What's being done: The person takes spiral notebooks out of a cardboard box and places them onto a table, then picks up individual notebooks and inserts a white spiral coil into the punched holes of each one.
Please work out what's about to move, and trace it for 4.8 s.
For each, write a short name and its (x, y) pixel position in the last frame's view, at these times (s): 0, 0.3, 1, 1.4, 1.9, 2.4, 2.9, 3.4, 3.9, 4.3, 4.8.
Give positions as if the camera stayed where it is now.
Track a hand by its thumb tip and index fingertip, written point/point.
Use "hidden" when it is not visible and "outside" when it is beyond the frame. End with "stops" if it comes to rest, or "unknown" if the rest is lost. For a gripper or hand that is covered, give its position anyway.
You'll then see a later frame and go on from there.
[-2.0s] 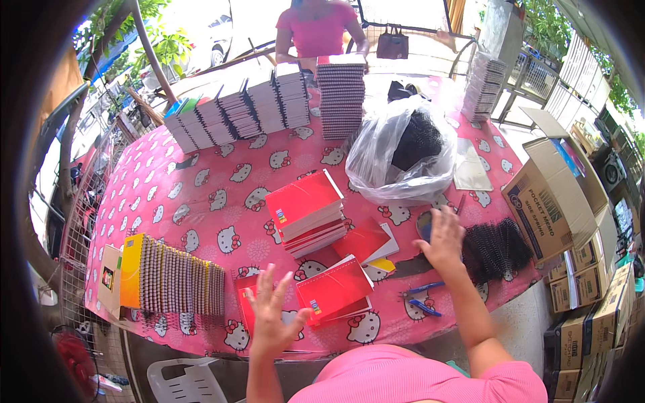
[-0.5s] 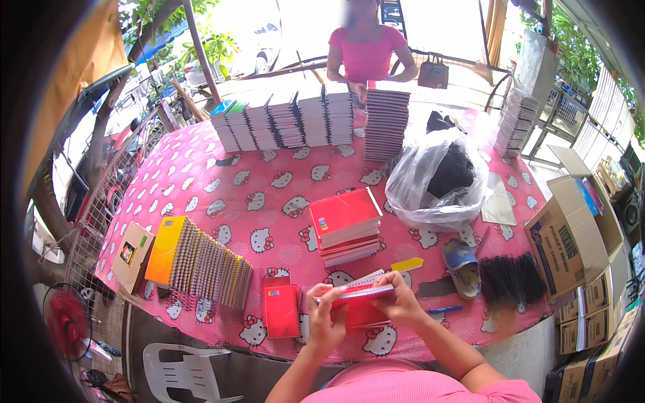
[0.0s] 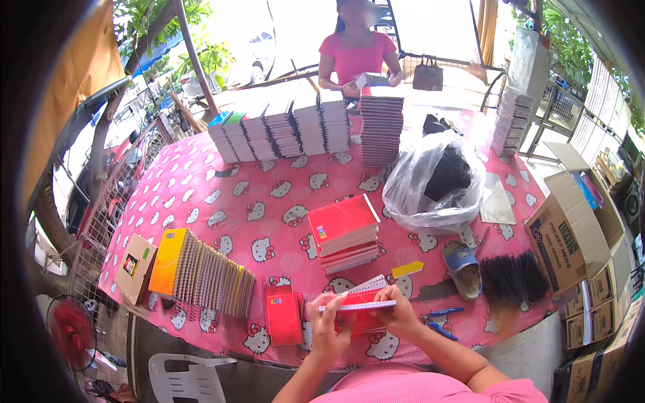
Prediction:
blue slide sandal: (463, 270) (463, 270) (463, 270) (463, 270) (463, 270) (463, 270) (463, 270) (463, 270) (464, 263) (423, 275) (438, 274)
red notebook: (358, 307) (359, 303) (361, 300) (362, 302) (363, 304) (361, 304) (362, 305) (361, 306) (367, 307) stops
black spiral coil: hidden hidden (520, 273) (522, 267) (426, 300) (423, 303) (420, 304) (420, 310) (429, 308) (430, 304) (415, 309)
left hand: (354, 316)/(344, 295) (372, 305)/(369, 300) (376, 302)/(373, 296) (377, 303)/(373, 296) (381, 306)/(376, 299) (382, 305)/(376, 299) (377, 308)/(377, 299) (377, 309)/(378, 299) (384, 312)/(382, 294) (384, 313)/(375, 302) (378, 308)/(364, 282)
right hand: (371, 311)/(381, 303) (402, 304)/(405, 291) (517, 270)/(523, 268) (523, 265)/(523, 259) (415, 303)/(411, 292) (409, 302)/(396, 294) (386, 304)/(393, 293) (389, 307)/(394, 302) (452, 288)/(476, 273) (426, 280)/(427, 265) (419, 286)/(417, 270)

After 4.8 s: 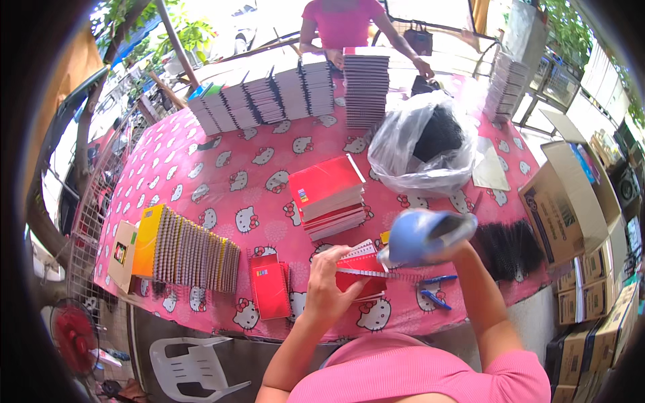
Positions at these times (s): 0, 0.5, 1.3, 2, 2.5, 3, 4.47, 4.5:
blue slide sandal: (428, 238) (364, 233) (422, 235) stops
blue-handled pliers: (433, 289) (433, 289) (435, 288) (382, 289) (382, 294) (430, 296) (423, 295) (423, 295)
red notebook: (358, 274) (356, 276) (347, 268) (348, 265) (296, 273) (275, 281) stops
red notebook: (369, 286) (369, 286) (369, 286) (369, 286) (369, 286) (369, 286) (353, 264) (353, 264)
black spiral coil: (405, 276) (367, 270) (358, 273) (349, 264) (284, 273) (259, 284) stops
left hand: (365, 276)/(348, 248) (334, 274)/(327, 256) (356, 294)/(350, 287) (352, 286)/(343, 276) (285, 298)/(273, 295) (278, 296)/(251, 302) (368, 263)/(365, 253) (368, 263)/(365, 253)
right hand: (409, 250)/(406, 234) (382, 237)/(380, 216) (434, 298)/(443, 279) (387, 305)/(387, 279) (387, 300)/(382, 282) (422, 270)/(425, 249) (504, 228)/(508, 228) (504, 226)/(508, 226)

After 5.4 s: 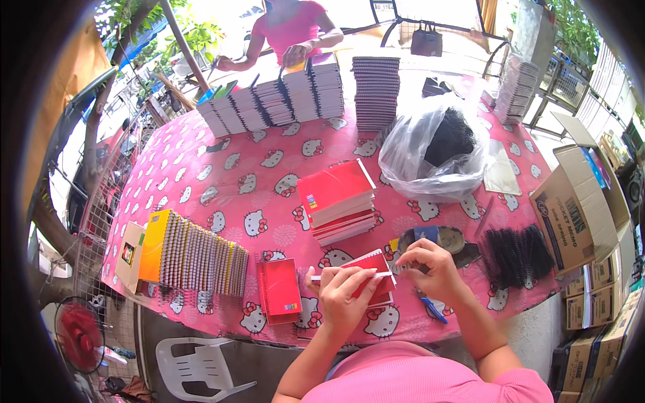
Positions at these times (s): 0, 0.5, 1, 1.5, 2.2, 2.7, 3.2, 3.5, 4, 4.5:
blue slide sandal: (431, 240) (431, 240) (431, 240) (425, 227) (415, 241) (404, 252) (413, 228) (421, 239) stops
blue-handled pliers: (431, 306) (431, 306) (431, 306) (431, 306) (431, 306) (431, 306) (431, 306) (427, 302) (390, 313) (389, 322)
black spiral coil: (415, 269) (410, 270) (409, 272) (426, 274) (415, 275) (377, 271) (368, 260) (374, 272) (373, 275) (375, 278)
left hand: (377, 278)/(371, 270) (376, 281)/(371, 269) (372, 283)/(369, 266) (380, 283)/(374, 267) (384, 279)/(373, 256) (352, 275)/(339, 258) (347, 278)/(339, 265) (368, 304)/(366, 296) (367, 304)/(360, 298) (366, 304)/(361, 300)
right hand: (405, 271)/(400, 259) (393, 277)/(394, 268) (382, 276)/(389, 270) (442, 249)/(449, 234) (422, 255)/(417, 238) (402, 255)/(392, 237) (432, 244)/(434, 230) (426, 310)/(436, 288) (388, 328)/(391, 298) (400, 318)/(385, 317)

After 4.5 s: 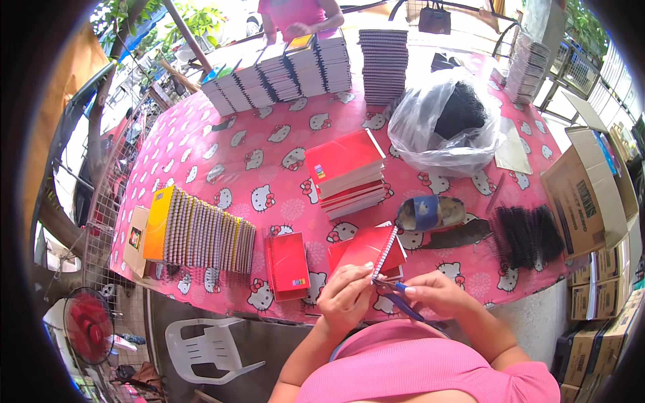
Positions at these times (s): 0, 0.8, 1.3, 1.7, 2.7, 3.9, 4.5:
blue slide sandal: (430, 214) (430, 214) (430, 214) (430, 214) (430, 214) (428, 214) (414, 228)
blue-handled pliers: (399, 297) (437, 288) stops
red notebook: (367, 254) (280, 261) stops
red notebook: (395, 258) (387, 248) (368, 250) (363, 251) (362, 254) (365, 259) (363, 253)
black spiral coil: (385, 252) (304, 259) (263, 261) stops
black spiral coil: hidden hidden hidden (485, 232) (423, 251) (429, 255) (406, 252)
left hand: (375, 278)/(371, 274) (297, 241)/(275, 216) (374, 252)/(371, 246) (384, 253)/(380, 242) (385, 257)/(381, 246) (384, 264)/(379, 247) (385, 256)/(373, 233)
right hand: (410, 295)/(395, 294) (406, 238)/(414, 229) (403, 251)/(404, 240) (479, 238)/(483, 232) (412, 256)/(400, 242) (439, 226)/(449, 202) (419, 233)/(418, 214)

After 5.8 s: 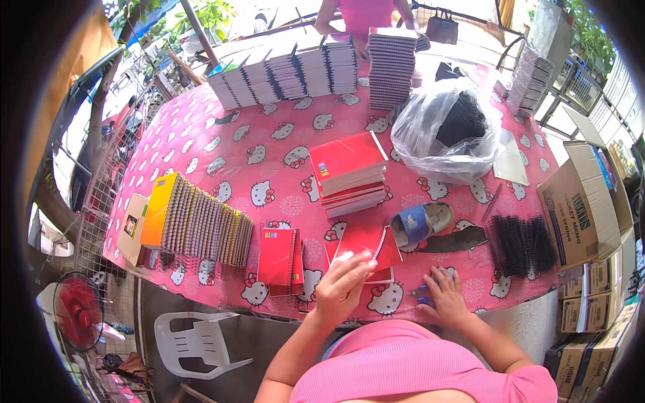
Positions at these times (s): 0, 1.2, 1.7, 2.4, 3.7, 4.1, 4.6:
blue slide sandal: (421, 223) (433, 211) (474, 198) stops
blue-handled pliers: (425, 296) (435, 285) stops
red notebook: (361, 247) (274, 254) stops
red notebook: (390, 252) (390, 252) (398, 239) (373, 248) stops
black spiral coil: (380, 245) (291, 254) stops
black spiral coil: hidden hidden hidden (490, 239) (519, 233) (508, 232) (435, 253)
left hand: (370, 272)/(369, 265) (272, 257)/(254, 256) (322, 258)/(289, 237) (380, 257)/(378, 248) (380, 252)/(375, 244) (383, 251)/(376, 245) (386, 254)/(380, 244)
right hand: (421, 303)/(426, 277) (438, 226)/(443, 204) (409, 231)/(416, 217) (481, 241)/(492, 233) (522, 223)/(525, 224) (508, 226)/(515, 226) (423, 255)/(420, 237)

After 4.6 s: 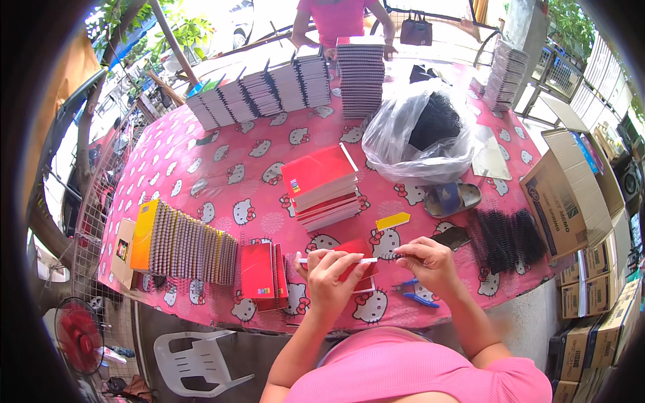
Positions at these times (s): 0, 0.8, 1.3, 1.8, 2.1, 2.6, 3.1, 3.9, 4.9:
blue slide sandal: (453, 198) (453, 198) (453, 198) (451, 196) (454, 187) (397, 233) (407, 222) (440, 200) (444, 211)
blue-handled pliers: (415, 292) (415, 292) (415, 292) (415, 292) (415, 292) (415, 292) (415, 292) (415, 292) (367, 291)
black spiral coil: (413, 259) (403, 259) (400, 262) (407, 262) (409, 263) (403, 262) (384, 259) (359, 244) (349, 255)
left hand: (363, 264)/(356, 255) (359, 267)/(354, 256) (355, 268)/(354, 258) (358, 268)/(352, 254) (357, 271)/(349, 259) (365, 266)/(356, 257) (350, 263)/(340, 249) (333, 265)/(326, 253) (337, 277)/(334, 274)
right hand: (402, 262)/(396, 244) (378, 263)/(378, 252) (366, 265)/(374, 259) (471, 205)/(461, 181) (465, 203)/(471, 174) (405, 242)/(398, 212) (393, 234)/(383, 207) (454, 223)/(459, 203) (376, 298)/(371, 289)

